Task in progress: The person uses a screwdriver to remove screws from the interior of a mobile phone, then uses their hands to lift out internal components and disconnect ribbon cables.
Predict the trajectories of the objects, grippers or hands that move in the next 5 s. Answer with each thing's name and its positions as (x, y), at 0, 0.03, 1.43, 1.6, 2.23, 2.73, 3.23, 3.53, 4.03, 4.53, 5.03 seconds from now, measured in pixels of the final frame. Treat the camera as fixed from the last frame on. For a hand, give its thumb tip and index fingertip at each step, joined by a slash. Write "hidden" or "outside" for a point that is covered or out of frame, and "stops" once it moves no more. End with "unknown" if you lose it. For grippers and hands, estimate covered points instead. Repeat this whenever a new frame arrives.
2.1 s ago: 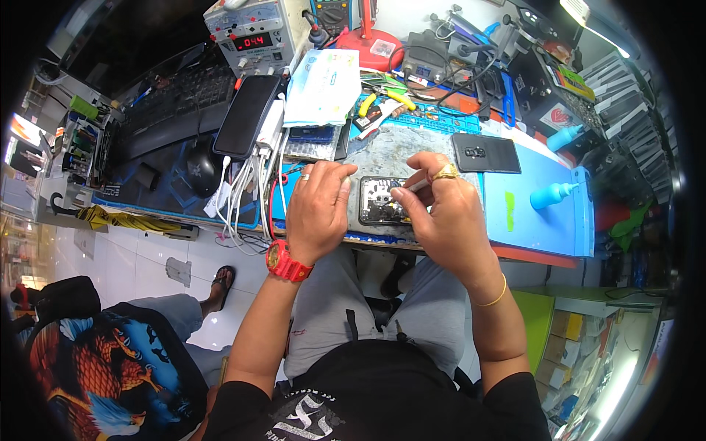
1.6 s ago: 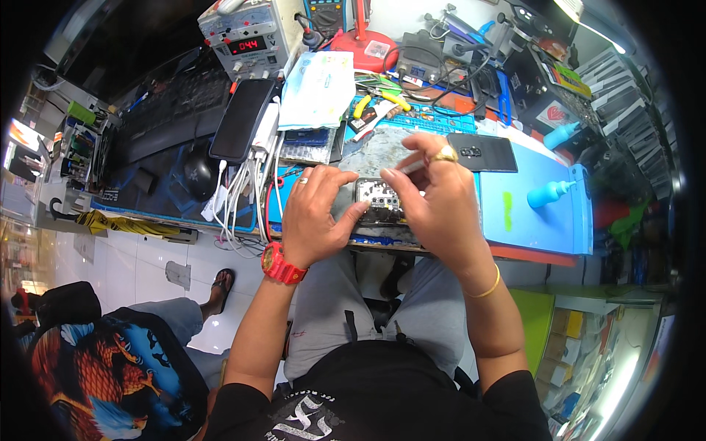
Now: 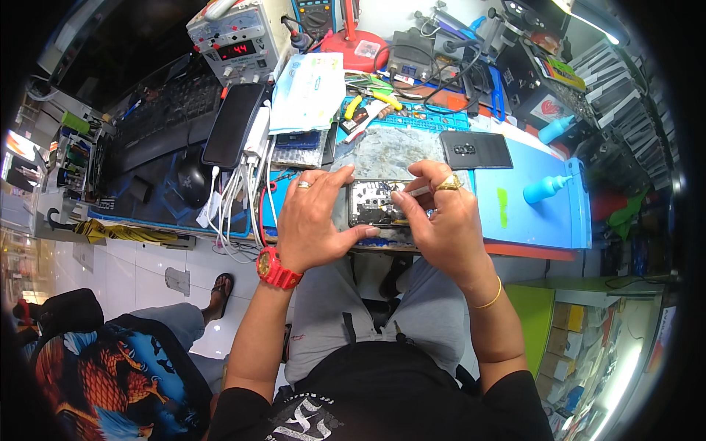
silver precision screwdriver: (418, 192) (418, 192) (395, 189) (404, 183) (416, 175) (418, 140) (460, 178) (430, 207) (417, 212) (400, 212) (395, 205)
left hand: (373, 233)/(351, 166) (373, 233)/(351, 166) (372, 228)/(354, 169) (359, 211)/(348, 177) (357, 203)/(356, 185) (354, 163)/(350, 158) (349, 180)/(350, 152) (373, 236)/(348, 163) stops
right hand: (397, 197)/(411, 173) (397, 197)/(410, 173) (373, 195)/(393, 175) (378, 193)/(397, 172) (397, 184)/(406, 159) (404, 141)/(420, 116) (440, 180)/(458, 156) (412, 213)/(425, 185) (401, 218)/(412, 192) (386, 217)/(394, 193) (379, 212)/(391, 198)

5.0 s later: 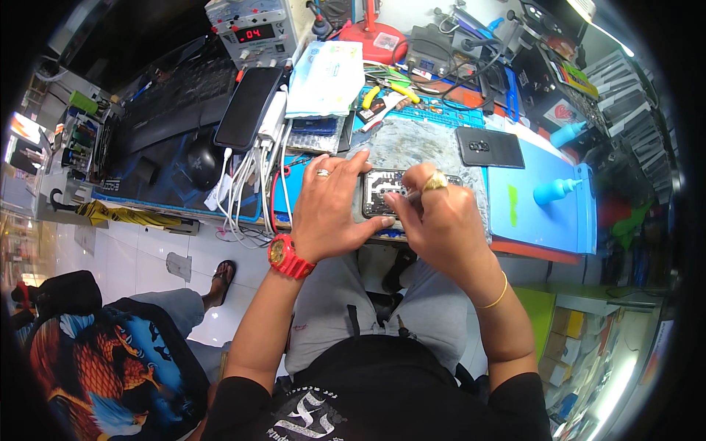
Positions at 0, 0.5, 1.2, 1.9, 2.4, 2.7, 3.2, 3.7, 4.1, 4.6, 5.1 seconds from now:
silver precision screwdriver: (411, 196) (412, 195) (413, 193) (425, 189) (436, 139) (423, 161) (406, 159) (393, 151) (400, 151) (404, 140) (387, 137)
left hand: (385, 222)/(366, 149) (386, 222)/(366, 149) (386, 223)/(363, 146) (386, 216)/(377, 175) (378, 160)/(376, 152) (386, 224)/(359, 144) (383, 224)/(358, 146) (383, 224)/(362, 147) (381, 216)/(363, 148) (343, 176)/(348, 155) (354, 180)/(350, 159)
right hand: (394, 202)/(408, 189) (393, 204)/(402, 182) (397, 203)/(407, 186) (408, 194)/(421, 164) (425, 139)/(439, 115) (410, 166)/(420, 141) (391, 165)/(400, 142) (382, 154)/(388, 134) (382, 161)/(395, 135) (387, 142)/(403, 119) (378, 131)/(398, 114)

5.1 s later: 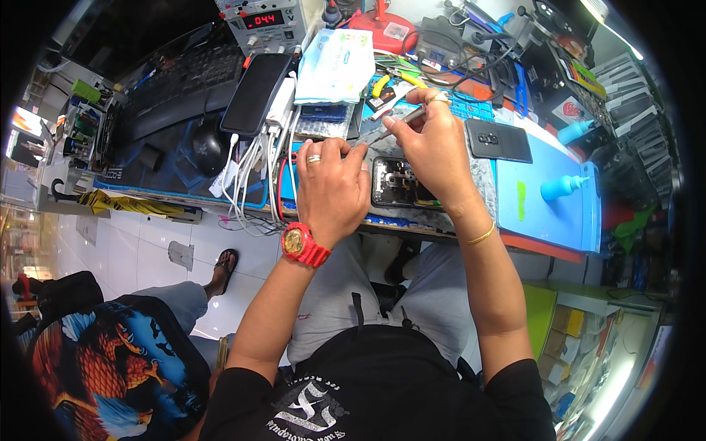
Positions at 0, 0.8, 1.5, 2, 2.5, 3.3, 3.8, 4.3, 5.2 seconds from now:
silver precision screwdriver: (397, 126) (421, 166) (397, 177) (401, 173) (414, 166) (402, 131) (486, 173) (453, 166) (433, 164)
left hand: (363, 168)/(360, 146) (388, 212)/(373, 138) (391, 212)/(372, 138) (389, 210)/(371, 137) (345, 176)/(353, 160) (356, 172)/(360, 153) (393, 212)/(368, 144) (385, 216)/(367, 141) (387, 214)/(368, 140)
right hand: (389, 119)/(408, 103) (403, 172)/(414, 152) (388, 181)/(393, 159) (387, 181)/(400, 156) (396, 172)/(406, 150) (387, 129)/(408, 112) (460, 166)/(482, 146) (429, 165)/(448, 142) (420, 163)/(429, 146)

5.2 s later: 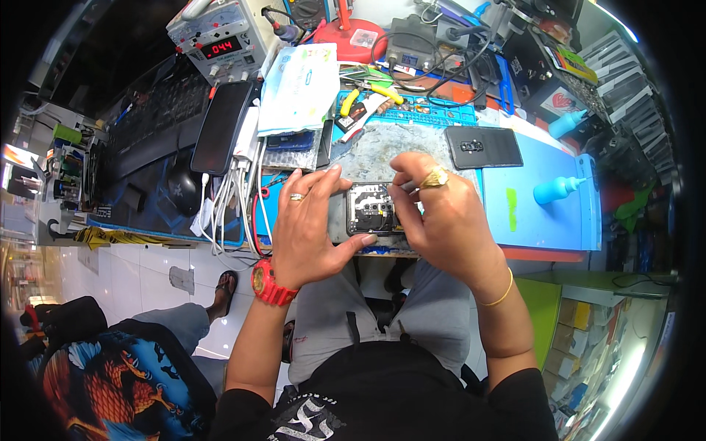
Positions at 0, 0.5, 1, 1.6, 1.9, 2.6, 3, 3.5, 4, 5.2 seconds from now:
silver precision screwdriver: (407, 187) (398, 180) (403, 174) (418, 170) (421, 167) (419, 153) (428, 166) (412, 173) (407, 174) (392, 171)
left hand: (368, 239)/(338, 166) (370, 240)/(340, 165) (375, 243)/(347, 172) (374, 244)/(344, 168) (378, 243)/(345, 170) (395, 241)/(371, 172) (378, 242)/(355, 169) stops
right hand: (393, 188)/(400, 169) (390, 181)/(397, 163) (387, 183)/(393, 159) (398, 180)/(406, 151) (403, 173)/(414, 143) (400, 149)/(420, 128) (403, 169)/(421, 141) (389, 178)/(403, 149) (384, 182)/(396, 153) (372, 183)/(387, 163)

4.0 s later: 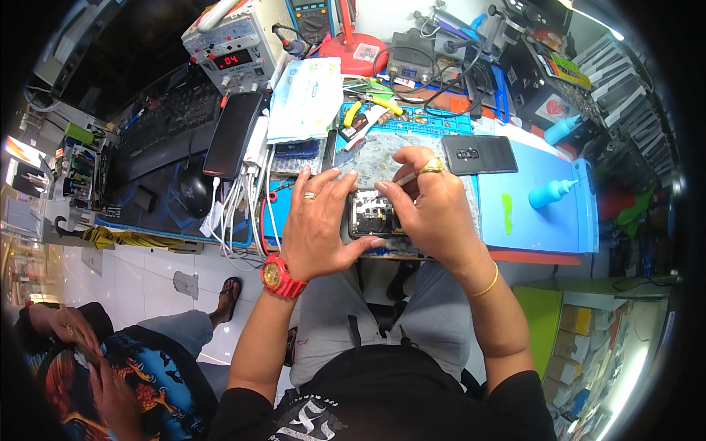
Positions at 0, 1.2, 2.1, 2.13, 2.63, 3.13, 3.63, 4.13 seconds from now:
silver precision screwdriver: (405, 180) (390, 177) (397, 178) (402, 174) (414, 176) (413, 176) (409, 177) (403, 181)
left hand: (376, 242)/(354, 171) (376, 242)/(356, 172) (384, 243)/(357, 175) (385, 243)/(356, 175) (385, 242)/(355, 179) (384, 242)/(355, 181) (383, 242)/(359, 188) (382, 242)/(362, 187)

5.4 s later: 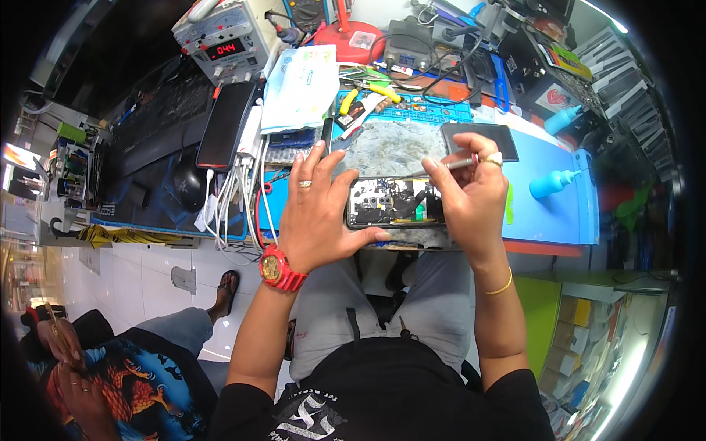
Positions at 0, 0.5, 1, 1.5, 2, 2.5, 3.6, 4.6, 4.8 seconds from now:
silver precision screwdriver: (456, 164) (450, 186) (422, 179) (416, 161) (411, 158) (410, 160) (427, 147) (494, 190) (475, 189)
left hand: (384, 235)/(350, 173) (377, 242)/(356, 179) (384, 251)/(370, 199) (381, 240)/(354, 173) (379, 237)/(351, 168) (380, 237)/(357, 169) (383, 242)/(359, 173) (370, 249)/(337, 172) (374, 237)/(349, 164)
right hand: (427, 162)/(452, 140) (427, 188)/(452, 158) (408, 187)/(414, 158) (395, 174)/(406, 154) (395, 165)/(404, 144) (394, 169)/(403, 147) (413, 150)/(427, 123) (502, 203)/(507, 202) (483, 211)/(484, 206)

